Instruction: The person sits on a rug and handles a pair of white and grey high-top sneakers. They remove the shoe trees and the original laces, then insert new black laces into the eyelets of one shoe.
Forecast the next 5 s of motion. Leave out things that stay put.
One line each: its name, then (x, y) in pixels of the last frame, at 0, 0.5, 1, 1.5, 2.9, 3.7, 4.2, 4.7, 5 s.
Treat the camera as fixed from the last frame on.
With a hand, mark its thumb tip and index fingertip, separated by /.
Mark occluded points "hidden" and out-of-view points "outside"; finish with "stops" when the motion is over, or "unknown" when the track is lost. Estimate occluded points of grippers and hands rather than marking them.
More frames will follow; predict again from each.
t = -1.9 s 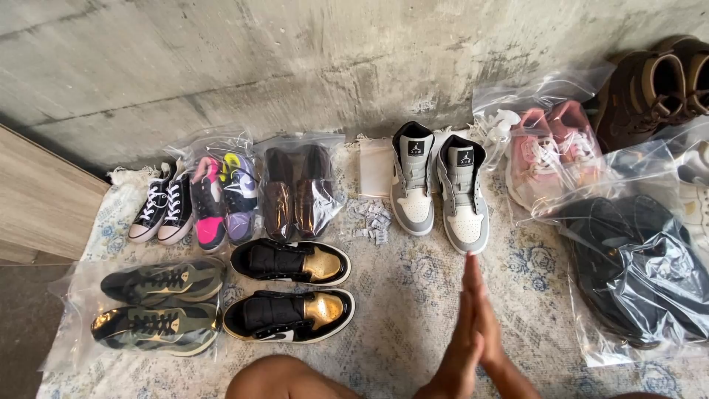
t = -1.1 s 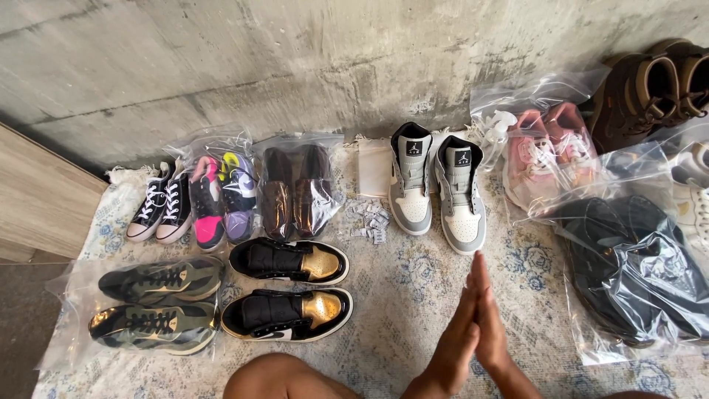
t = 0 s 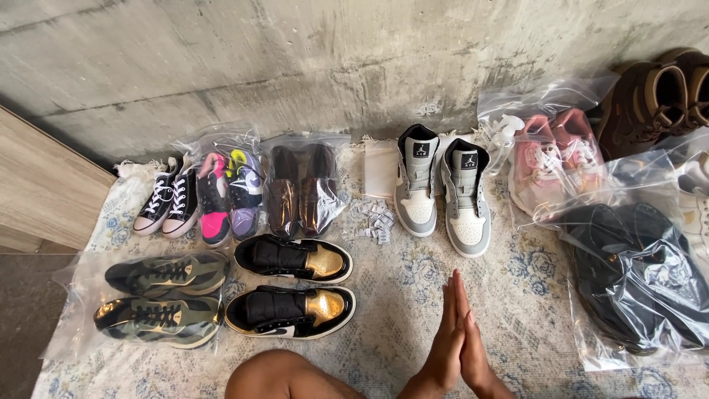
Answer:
white and grey high-top sneaker: (417, 182) (417, 182) (417, 182) (417, 182) (418, 182) (438, 280) (422, 281) (410, 267) (412, 270)
white and grey high-top sneaker: (466, 197) (466, 197) (466, 197) (466, 197) (470, 189) (488, 293) (482, 294) (510, 277) (508, 279)
left hand: (466, 313)/(457, 276) (448, 296)/(421, 265) (433, 296)/(416, 266) (465, 321)/(457, 285) (436, 192)/(404, 173) (453, 292)/(416, 262) (443, 281)/(413, 258) (407, 271)/(405, 260) (426, 279)/(417, 261)
right hand: (462, 309)/(461, 272) (456, 297)/(470, 264) (438, 300)/(451, 266) (450, 267)/(457, 237) (449, 213)/(492, 172) (459, 303)/(516, 266) (456, 305)/(508, 269) (518, 286)/(502, 279) (503, 293)/(508, 275)

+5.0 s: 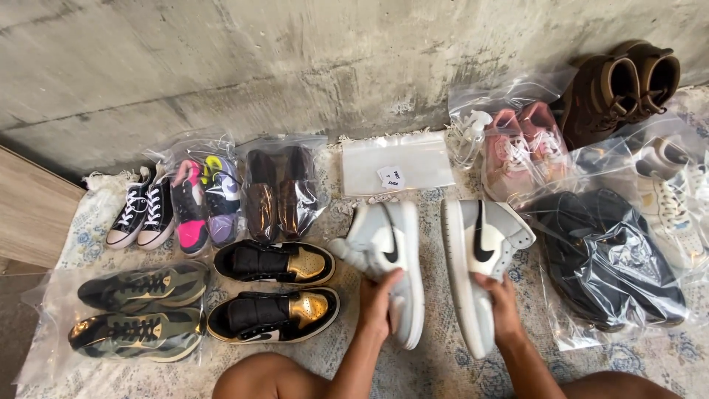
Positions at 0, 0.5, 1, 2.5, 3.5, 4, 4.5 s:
white and grey high-top sneaker: (388, 266) (405, 277) (416, 279) (412, 272) (412, 272) (412, 272) (413, 285)
white and grey high-top sneaker: (480, 269) (471, 275) (462, 279) (461, 274) (461, 274) (461, 274) (462, 286)
left hand: (402, 274)/(394, 257) (428, 281)/(386, 257) (439, 284)/(397, 251) (451, 289)/(432, 255) (417, 282)/(412, 249) (409, 325)/(407, 285) (434, 301)/(408, 257)
right hand: (476, 283)/(481, 265) (447, 284)/(496, 253) (436, 288)/(487, 257) (450, 285)/(463, 248) (420, 305)/(421, 274) (405, 330)/(403, 290) (439, 298)/(468, 260)

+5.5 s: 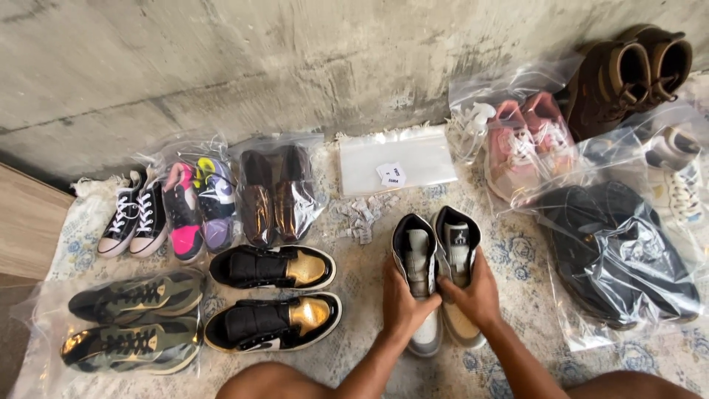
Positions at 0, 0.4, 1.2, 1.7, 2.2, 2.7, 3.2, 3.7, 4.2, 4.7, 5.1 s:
white and grey high-top sneaker: (417, 282) (415, 247) (411, 250) (411, 250) (410, 251) (422, 243) (429, 237) (427, 231) (429, 229) (457, 224) (451, 212)
white and grey high-top sneaker: (460, 275) (435, 288) (435, 295) (435, 295) (431, 294) (432, 286) (434, 282) (431, 273) (440, 267) (487, 271) (458, 266)
left hand: (441, 292)/(399, 251) (420, 259)/(425, 220) (413, 283)/(395, 253) (372, 276)/(353, 255) (383, 293)/(350, 263) (379, 269)/(364, 241) (381, 269)/(367, 238) (371, 251)/(377, 231) (369, 230)/(381, 235) (465, 273)/(422, 221) (390, 254)/(381, 206)
right hand: (438, 281)/(465, 246) (411, 317)/(463, 294) (410, 279)/(414, 257) (501, 261)/(498, 227) (485, 245)/(460, 222) (495, 242)/(477, 219) (500, 252)/(495, 221) (504, 227)/(484, 213) (514, 221)/(495, 233) (539, 222)/(510, 222) (551, 232)/(531, 205)

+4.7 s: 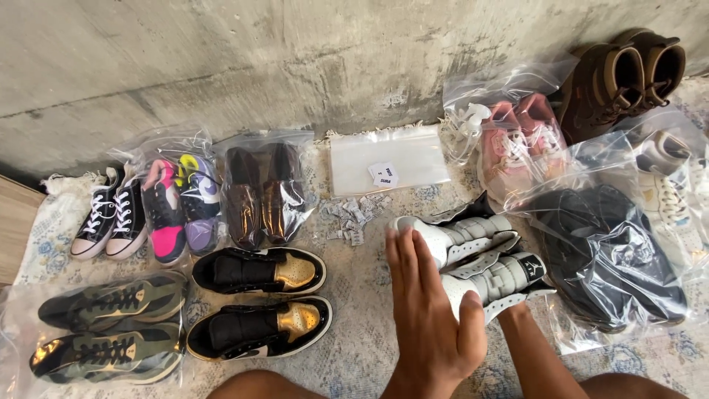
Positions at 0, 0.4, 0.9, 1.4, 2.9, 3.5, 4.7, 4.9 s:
white and grey high-top sneaker: (456, 234) (449, 220) (425, 227) (415, 238) (442, 254) (446, 266) (448, 259) (449, 260)
white and grey high-top sneaker: (487, 285) (456, 277) (428, 276) (424, 283) (407, 285) (400, 278) (402, 265) (403, 265)
left hand: (469, 290)/(422, 232) (384, 262)/(376, 212) (363, 259)/(359, 223) (363, 264)/(348, 242) (386, 287)/(371, 267) (373, 309)/(383, 280) (433, 312)/(386, 261) (431, 302)/(386, 269)
right hand: (537, 231)/(507, 230) (549, 242)/(529, 213) (506, 242)/(492, 213) (496, 242)/(476, 222) (504, 272)/(471, 256) (478, 276)/(453, 250) (435, 313)/(468, 257) (431, 312)/(482, 268)

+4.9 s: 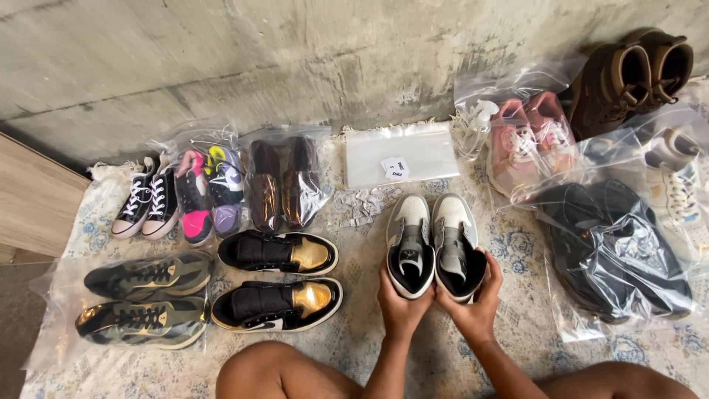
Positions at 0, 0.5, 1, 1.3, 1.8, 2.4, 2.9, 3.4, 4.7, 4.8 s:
white and grey high-top sneaker: (455, 248) (483, 247) (474, 250) (456, 248) (454, 249) (450, 271) (450, 271) (440, 270) stops
white and grey high-top sneaker: (410, 247) (386, 247) (398, 248) (405, 248) (410, 243) (431, 231) (426, 232) (426, 228) stops
left hand: (436, 282)/(394, 251) (384, 273)/(361, 254) (407, 275)/(375, 248) (424, 283)/(388, 250) (428, 283)/(397, 246) (391, 257)/(396, 218) (373, 262)/(362, 239) (371, 251)/(368, 229) (368, 237)/(373, 218) (366, 241)/(371, 224)
right hand: (436, 294)/(485, 253) (509, 278)/(549, 244) (480, 273)/(513, 247) (439, 288)/(485, 254) (422, 295)/(471, 246) (402, 322)/(447, 280) (501, 226)/(490, 208) (499, 227)/(482, 214) (502, 239)/(482, 221) (499, 236)/(481, 218)

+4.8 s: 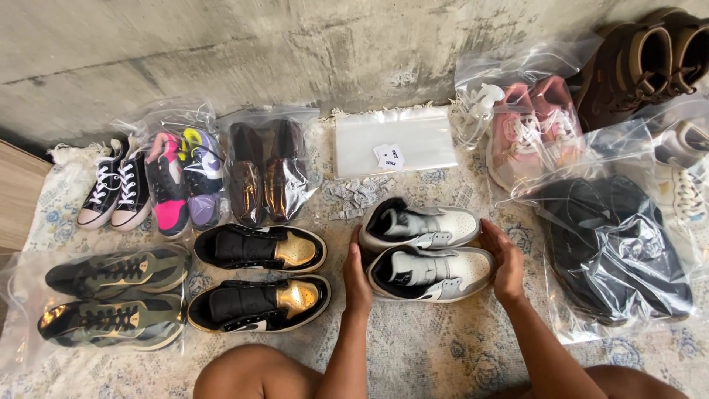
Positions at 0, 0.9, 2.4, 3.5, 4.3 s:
white and grey high-top sneaker: (431, 274) (420, 263) (399, 266) (396, 261) (400, 252)
white and grey high-top sneaker: (420, 227) (433, 219) (437, 247) (439, 248) (445, 246)
left hand: (358, 243)/(364, 223) (351, 207)/(379, 190) (366, 258)/(360, 242) (417, 263)/(376, 232) (422, 261)/(372, 236)
right hand: (501, 239)/(482, 217) (494, 264)/(498, 234) (447, 254)/(450, 228) (426, 276)/(461, 230) (424, 268)/(465, 227)

